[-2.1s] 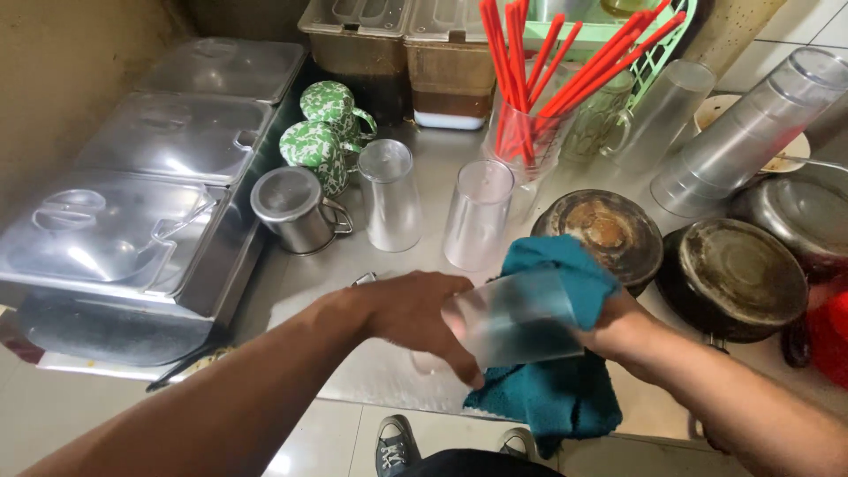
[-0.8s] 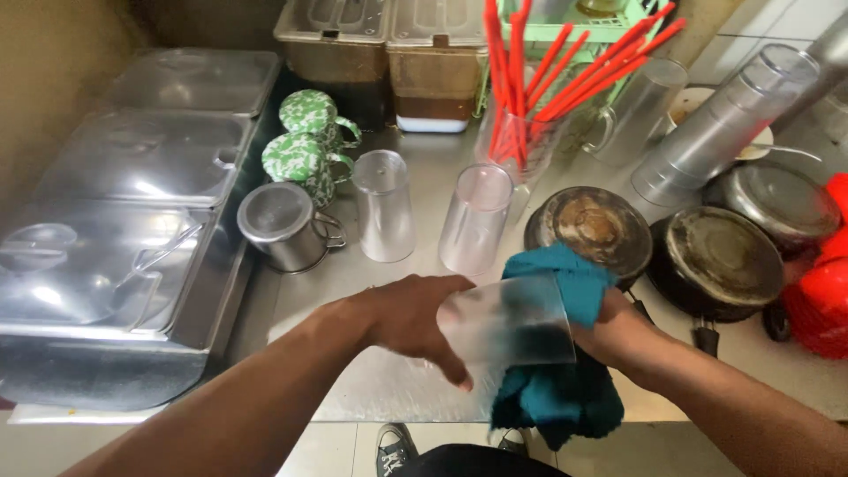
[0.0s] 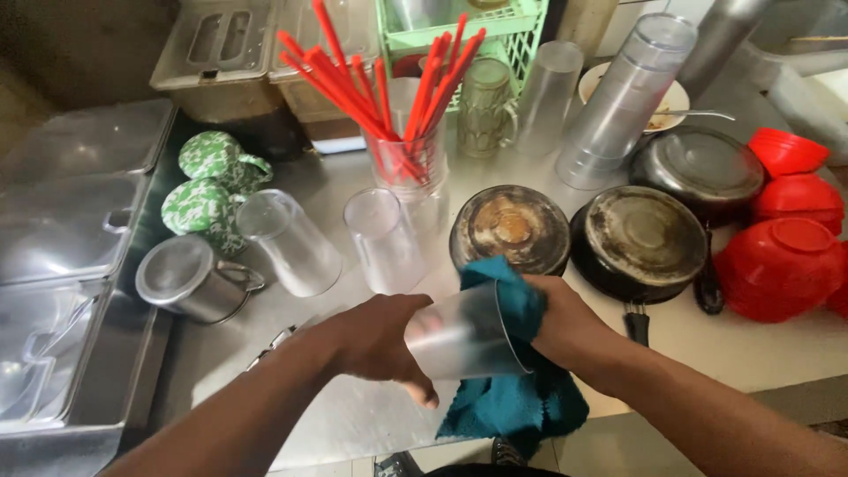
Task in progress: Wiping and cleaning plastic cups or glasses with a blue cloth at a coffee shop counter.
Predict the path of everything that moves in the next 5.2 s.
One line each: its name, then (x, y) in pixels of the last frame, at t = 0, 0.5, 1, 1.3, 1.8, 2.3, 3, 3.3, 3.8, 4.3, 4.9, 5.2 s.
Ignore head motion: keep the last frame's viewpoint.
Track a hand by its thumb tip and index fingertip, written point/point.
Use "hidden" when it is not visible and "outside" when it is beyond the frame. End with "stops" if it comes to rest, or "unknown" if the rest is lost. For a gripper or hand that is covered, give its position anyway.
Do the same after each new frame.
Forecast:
teal cloth: (514, 382) (535, 360) (534, 349) (541, 359) (517, 393) (482, 402) (466, 403) (491, 353) (519, 334) (514, 375) (534, 358) (576, 377)
frosted plastic tumbler: (464, 333) (478, 314) (493, 288) (487, 319) (459, 360) (434, 341) (410, 336) (419, 312) (437, 271) (477, 268) (503, 256) (520, 284)
left hand: (425, 409)/(429, 305) (450, 384)/(450, 316) (474, 346)/(447, 259) (463, 408)/(457, 326) (425, 437)/(417, 332) (403, 415)/(392, 315) (383, 394)/(380, 292) (396, 375)/(382, 279) (451, 343)/(459, 310) (494, 293)/(436, 268) (527, 272)/(444, 245) (539, 291)/(462, 264)
right hand: (492, 326)/(478, 315) (511, 304)/(504, 285) (516, 281)/(511, 289) (512, 297)/(487, 271) (492, 336)/(491, 318) (455, 333)/(464, 339) (436, 338)/(441, 326) (469, 306)/(471, 297) (539, 267)/(502, 287) (519, 304)/(495, 323) (538, 255)/(506, 278) (562, 257)/(523, 279)

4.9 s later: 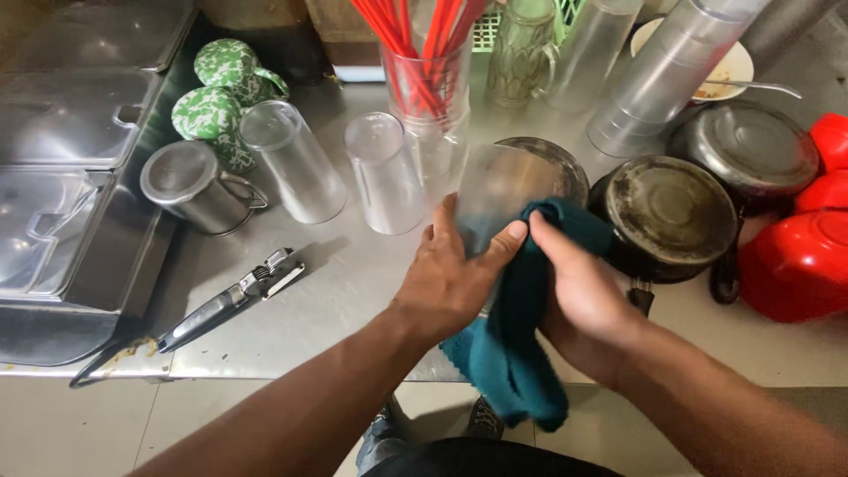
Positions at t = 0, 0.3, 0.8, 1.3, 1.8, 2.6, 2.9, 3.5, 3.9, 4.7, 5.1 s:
teal cloth: (514, 325) (553, 350) (545, 340) (533, 339) (553, 322) (509, 336) (491, 324) (472, 325) (491, 323) (482, 354) (529, 315)
frosted plastic tumbler: (501, 219) (514, 250) (516, 227) (512, 216) (508, 235) (476, 239) (462, 233) (449, 242) (472, 237) (498, 232) (499, 228)
left hand: (521, 236)/(445, 201) (530, 257)/(460, 223) (547, 244)/(476, 222) (535, 218)/(456, 206) (531, 235)/(461, 229) (485, 242)/(425, 224) (466, 236)/(415, 222) (454, 246)/(413, 216) (470, 256)/(436, 213) (512, 252)/(476, 206) (528, 207)/(457, 214)
right hand: (537, 221)/(501, 242) (562, 227)/(518, 247) (565, 220)/(515, 241) (553, 236)/(512, 260) (564, 208)/(521, 231) (512, 226)/(470, 252) (508, 213)/(469, 231) (492, 229)/(467, 252) (518, 234)/(495, 263) (536, 229)/(491, 248) (549, 233)/(513, 258)

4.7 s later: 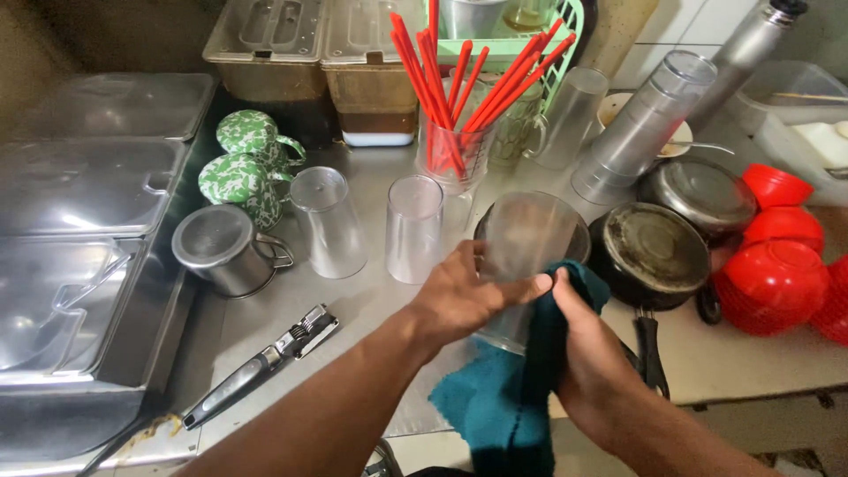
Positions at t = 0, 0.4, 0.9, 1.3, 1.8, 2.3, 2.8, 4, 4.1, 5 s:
teal cloth: (519, 384) (552, 342) (569, 345) (600, 350) (566, 347) (559, 324) (537, 328) (490, 359) (494, 365) (519, 351)
frosted plastic tumbler: (521, 268) (518, 265) (552, 243) (563, 262) (559, 253) (514, 278) (494, 293) (486, 266) (479, 275) (494, 274)
left hand: (546, 285)/(491, 246) (555, 244)/(473, 254) (561, 212)/(494, 230) (569, 236)/(511, 244) (592, 257)/(538, 237) (529, 250)/(508, 265) (501, 263)/(464, 275) (504, 251)/(440, 245) (511, 275)/(451, 259) (514, 279)/(453, 262)
right hand: (558, 263)/(512, 283) (564, 266)/(527, 291) (585, 256)/(552, 281) (613, 239)/(562, 262) (600, 250)/(552, 266) (573, 245)/(522, 259) (549, 247)/(507, 267) (530, 257)/(487, 265) (528, 257)/(481, 266) (544, 238)/(498, 261)

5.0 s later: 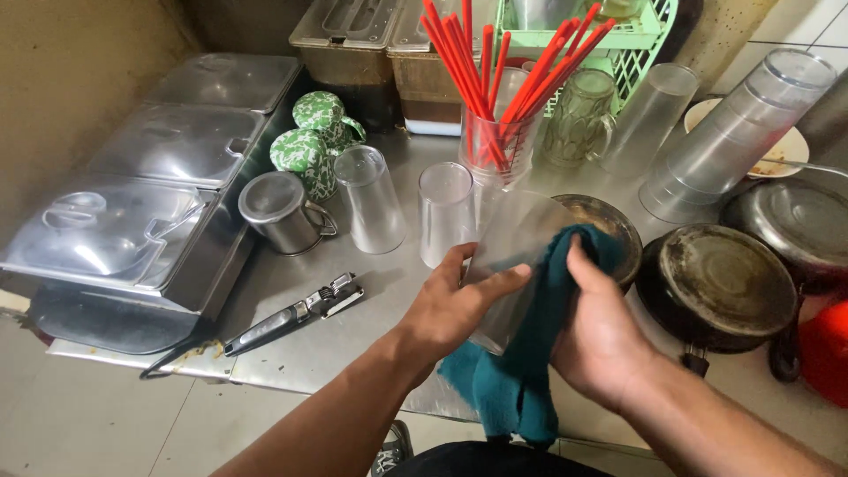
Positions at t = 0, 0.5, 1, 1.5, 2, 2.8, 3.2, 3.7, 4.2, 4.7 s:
teal cloth: (527, 351) (535, 356) (508, 366) (470, 374) (491, 358) (515, 320) (517, 327) (503, 327) (494, 340) (526, 341)
frosted plastic tumbler: (514, 269) (512, 271) (493, 271) (475, 258) (469, 277) (434, 190) (330, 89) (352, 151) (354, 197) (352, 170)
left hand: (525, 273)/(480, 252) (522, 286)/(477, 264) (485, 259)/(463, 259) (493, 275)/(450, 264) (452, 299)/(434, 259) (406, 231)/(381, 166) (340, 98)/outside (373, 167)/(355, 85) (376, 226)/(373, 132) (459, 269)/(458, 255)
right hand: (575, 240)/(523, 257) (579, 236)/(528, 251) (556, 248)/(506, 262) (534, 267)/(483, 276) (578, 241)/(515, 238) (585, 215)/(516, 246) (579, 225)/(509, 256) (561, 227)/(501, 253) (554, 249)/(502, 269) (598, 245)/(526, 273)

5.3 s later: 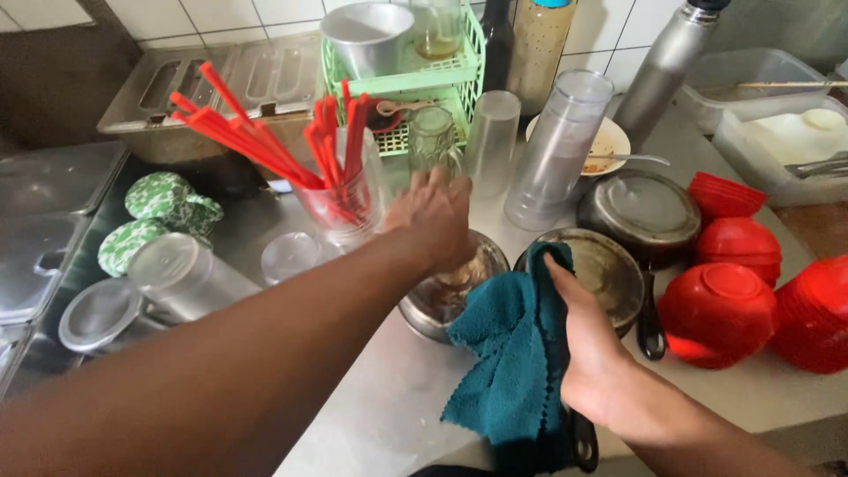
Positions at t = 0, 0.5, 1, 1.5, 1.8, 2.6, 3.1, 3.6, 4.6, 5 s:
teal cloth: (514, 355) (502, 334) (494, 335) (494, 328) (491, 328) (510, 330) (451, 358) (441, 358) (415, 408) (429, 416)
frosted plastic tumbler: (359, 162) (359, 162) (357, 153) (364, 148) (361, 150) (348, 217) (321, 349) (299, 350) (248, 403) (278, 391)
left hand: (472, 242)/(468, 188) (443, 173)/(387, 131) (416, 185)/(392, 117) (400, 158)/(377, 120) (406, 177)/(402, 116) (445, 173)/(443, 122) (397, 294)/(349, 223) (346, 344)/(326, 295) (286, 347)/(308, 371) (320, 388)/(316, 324)
right hand: (548, 256)/(498, 292) (525, 245)/(485, 280) (520, 240)/(478, 278) (521, 243)/(478, 279) (517, 235)/(476, 278) (542, 218)/(495, 262) (480, 240)/(429, 268) (445, 259)/(432, 259) (404, 314)/(399, 329) (429, 319)/(427, 330)

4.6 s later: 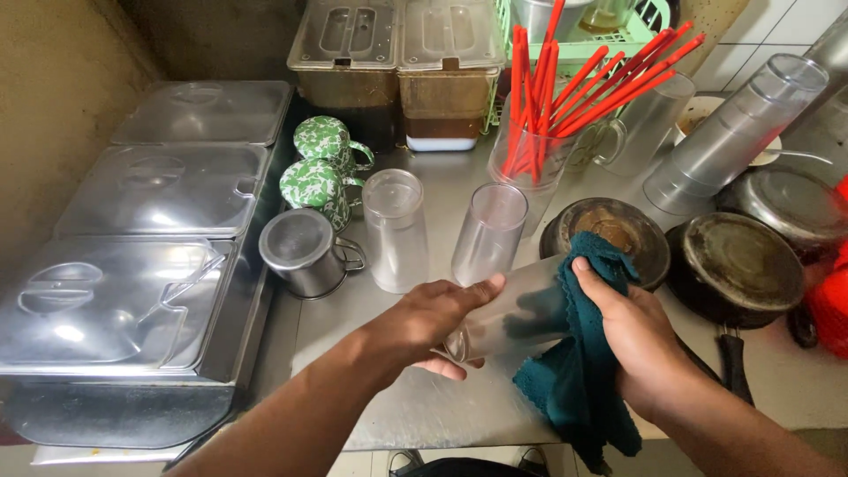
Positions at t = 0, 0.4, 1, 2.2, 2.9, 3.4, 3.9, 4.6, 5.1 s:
teal cloth: (583, 351) (587, 361) (617, 364) (578, 361) (557, 373) (564, 367) (585, 367) (615, 372) (608, 369)
frosted plastic tumbler: (514, 311) (520, 305) (553, 314) (510, 302) (490, 316) (509, 310) (537, 320) (559, 327) (542, 323)
left hand: (502, 275)/(477, 308) (533, 315)/(485, 266) (572, 334)/(507, 285) (506, 299)/(474, 266) (478, 335)/(457, 278) (492, 339)/(475, 281) (534, 337)/(489, 291) (567, 344)/(519, 298) (521, 298)/(488, 328)
right hand: (582, 263)/(558, 281) (595, 272)/(580, 285) (627, 275)/(605, 283) (584, 268)/(570, 280) (570, 281)/(552, 291) (578, 278)/(562, 293) (603, 287)/(586, 294) (629, 290)/(606, 292) (609, 284)/(588, 294)

